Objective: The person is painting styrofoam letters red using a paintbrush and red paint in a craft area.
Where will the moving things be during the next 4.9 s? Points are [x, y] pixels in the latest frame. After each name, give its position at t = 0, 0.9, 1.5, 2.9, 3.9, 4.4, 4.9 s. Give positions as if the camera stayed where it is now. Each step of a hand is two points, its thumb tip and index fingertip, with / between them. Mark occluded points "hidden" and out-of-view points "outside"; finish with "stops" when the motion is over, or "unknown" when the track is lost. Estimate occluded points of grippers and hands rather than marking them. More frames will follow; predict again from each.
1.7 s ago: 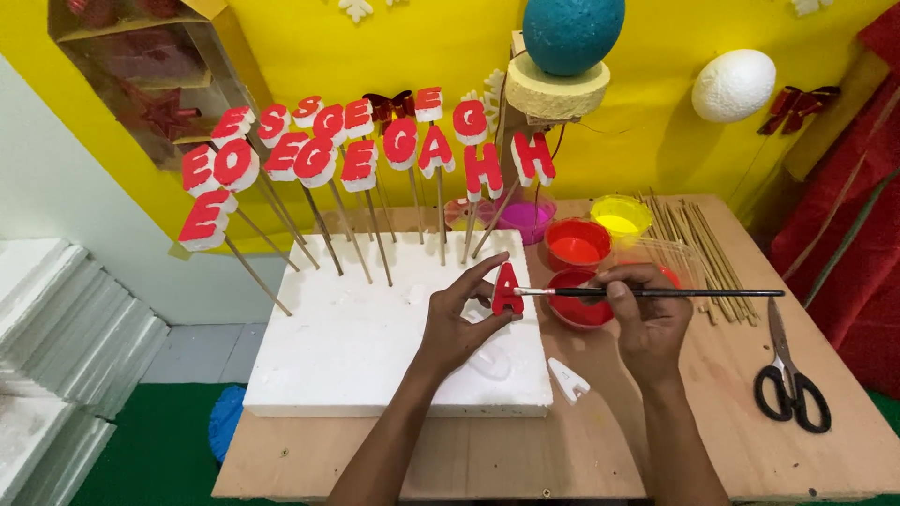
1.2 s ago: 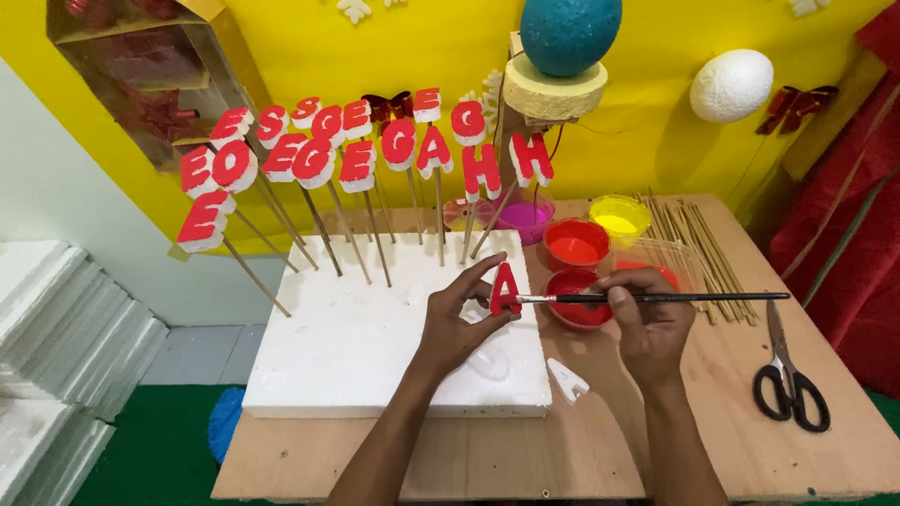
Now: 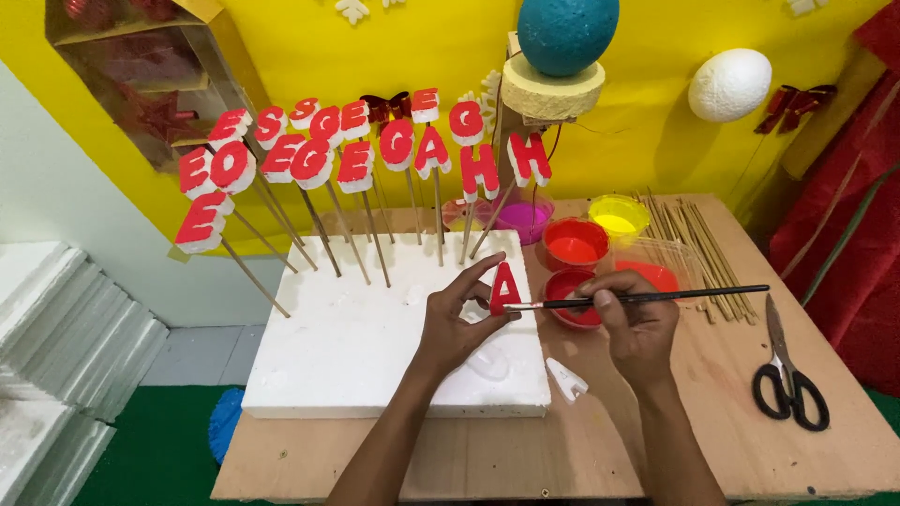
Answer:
black-handled paintbrush: [631, 298] [633, 297] [650, 297] [651, 287] [649, 285] [639, 288] [652, 286]
right hand: [596, 291]/[584, 291] [601, 288]/[587, 288] [620, 285]/[608, 288] [635, 270]/[621, 270] [631, 270]/[615, 270] [612, 272]/[601, 275] [636, 271]/[621, 272]

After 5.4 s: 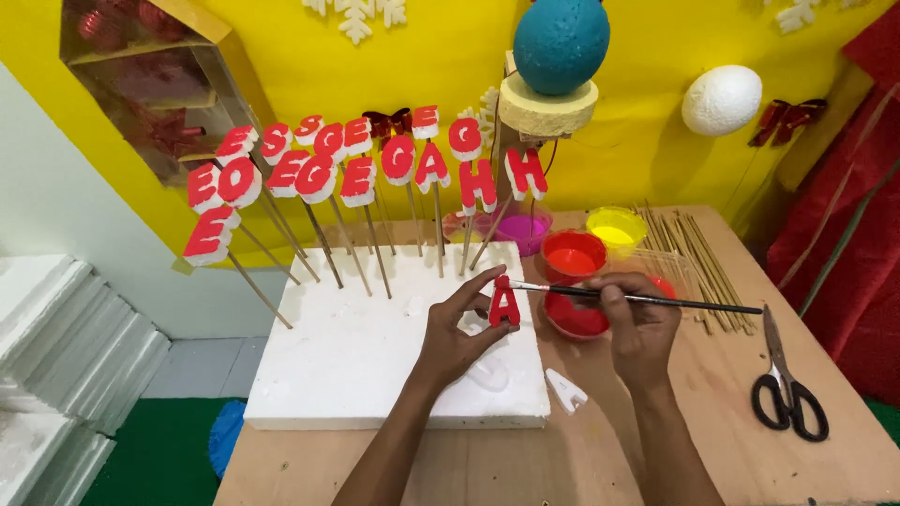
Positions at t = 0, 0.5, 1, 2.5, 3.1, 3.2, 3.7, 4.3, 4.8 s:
right hand: [605, 282]/[590, 283] [623, 278]/[609, 280] [619, 282]/[605, 283] [620, 294]/[608, 293] [596, 294]/[585, 294] [618, 293]/[607, 290] [613, 292]/[599, 291] [616, 281]/[601, 280] [611, 279]/[597, 279]

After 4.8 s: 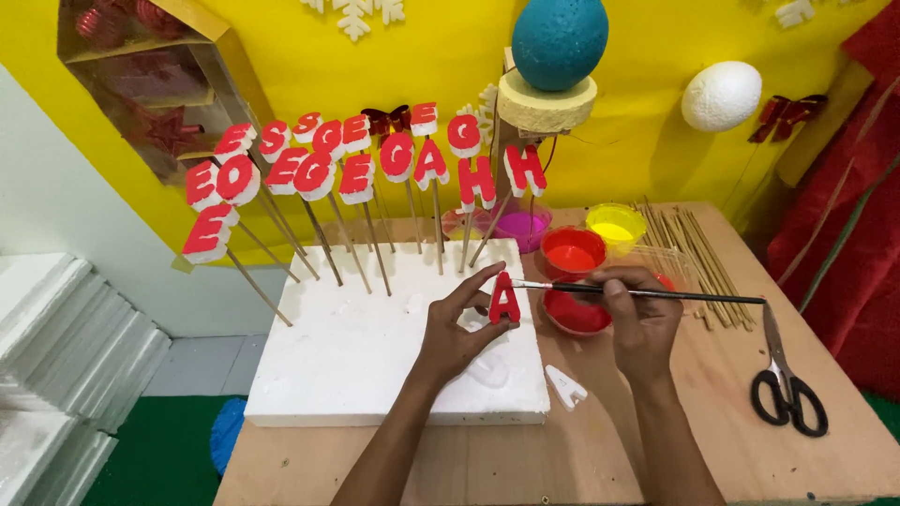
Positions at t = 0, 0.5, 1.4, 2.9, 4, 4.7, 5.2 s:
black-handled paintbrush: [633, 291] [642, 292] [640, 304] [701, 393] [602, 312] stops
right hand: [612, 277]/[598, 276] [620, 276]/[604, 277] [617, 292]/[603, 287] [698, 393]/[673, 381] [591, 315]/[591, 306] [588, 313]/[597, 302] [731, 261]/[728, 265]

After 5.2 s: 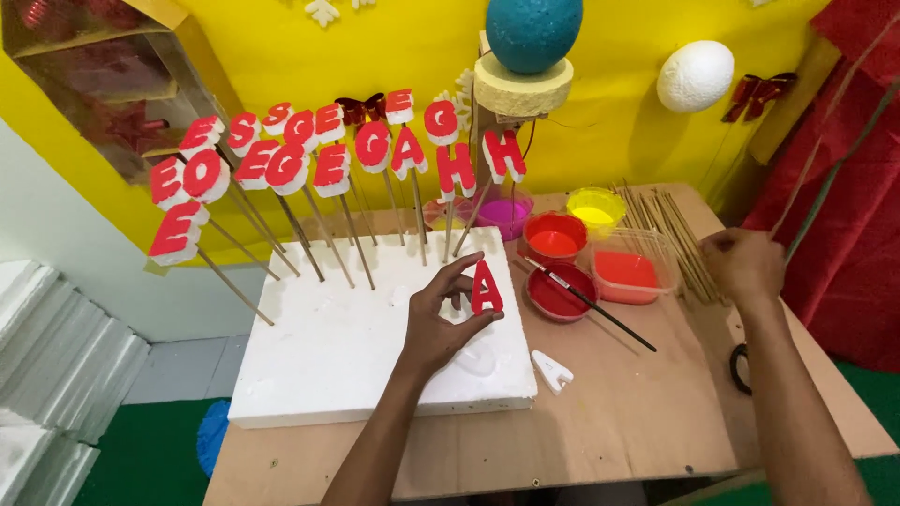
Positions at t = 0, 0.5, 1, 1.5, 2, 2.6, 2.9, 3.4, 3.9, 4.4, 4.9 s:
red foam letter A: [485, 288] [485, 289] [474, 280] [431, 262] [432, 264] [430, 263] [431, 263] [430, 263] [427, 263] [424, 260] [443, 263]
wooden skewer: hidden hidden [709, 234] [540, 325] [518, 316] [515, 315] [514, 314] [512, 311] [510, 310] [508, 310] [518, 319]
left hand: [501, 316]/[479, 256] [502, 317]/[478, 256] [495, 310]/[472, 249] [415, 284]/[446, 239] [415, 285]/[445, 241] [413, 285]/[445, 240] [414, 286]/[446, 241] [416, 285]/[446, 240] [411, 284]/[443, 241] [408, 282]/[441, 239] [425, 302]/[459, 240]
right hand: [708, 239]/[706, 244] [687, 263]/[687, 264] [736, 290]/[745, 290] [608, 365]/[605, 356] [583, 354]/[578, 344] [581, 354]/[576, 340] [579, 349]/[577, 342] [576, 346]/[574, 338] [576, 345]/[572, 337] [575, 347]/[574, 327] [578, 357]/[571, 340]

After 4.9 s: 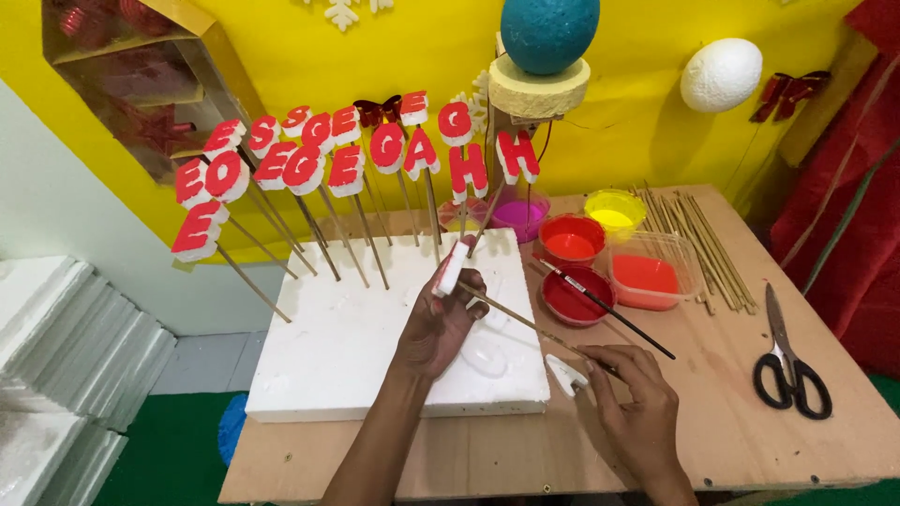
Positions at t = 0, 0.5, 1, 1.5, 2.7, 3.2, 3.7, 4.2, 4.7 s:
red foam letter A: [453, 267] [493, 231] [248, 179] [245, 195] [249, 201] [252, 202] [254, 204] stops
wooden skewer: [529, 325] [540, 325] [300, 269] [297, 278] [302, 282] stops
left hand: [432, 307]/[470, 244] [380, 277]/[435, 254] [287, 304]/[274, 298] [298, 289]/[282, 281] [304, 288]/[298, 284] [307, 290]/[300, 286] stops
right hand: [590, 367]/[583, 348] [552, 367]/[557, 351] [319, 310]/[313, 298] [312, 304]/[304, 295] [319, 309]/[310, 303] [323, 313]/[314, 308] [326, 314]/[317, 310] [325, 316]/[319, 312] [319, 321]/[314, 311]

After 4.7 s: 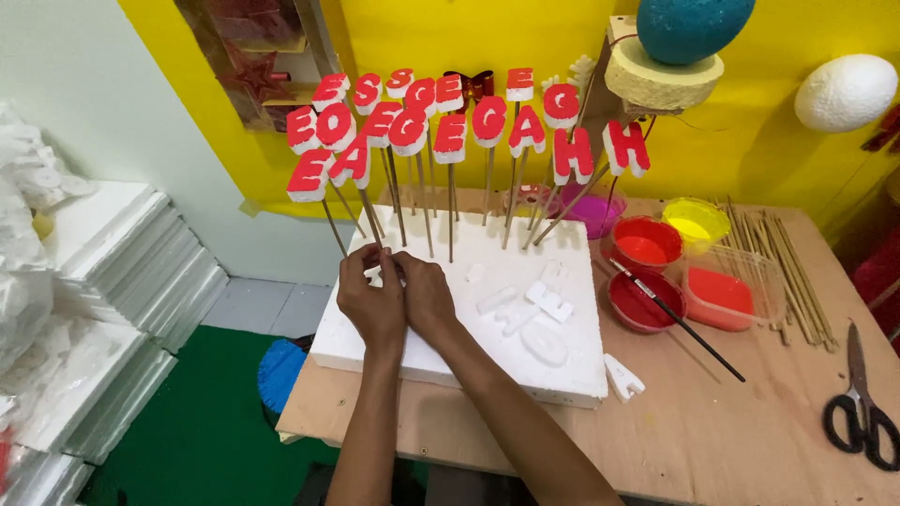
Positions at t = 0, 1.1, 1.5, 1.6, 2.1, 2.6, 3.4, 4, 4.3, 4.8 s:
red foam letter A: [350, 162] [377, 169] [382, 169] [382, 168] [387, 170] stops
wooden skewer: [378, 243] [387, 242] [387, 241] [387, 240] [389, 241] [396, 234] stops
white foam letter E: [550, 302] [550, 302] [550, 302] [550, 302] [550, 302] [550, 302] [573, 292] [605, 278] [596, 282] [576, 264]
left hand: [386, 252]/[378, 247] [391, 257]/[384, 246] [395, 256]/[385, 246] [395, 258]/[385, 246] [347, 290]/[352, 273] [299, 284]/[324, 281] [518, 278]/[527, 262] [578, 292]/[580, 247] [606, 317]/[607, 247] [578, 303]/[572, 226]
right hand: [388, 279]/[383, 269] [386, 263]/[389, 282] [385, 268]/[391, 284] [387, 267]/[391, 285] [389, 276]/[386, 259] [408, 287]/[402, 262] [586, 312]/[595, 301] [605, 298]/[612, 293] [594, 302]/[601, 296] [682, 327]/[689, 318]

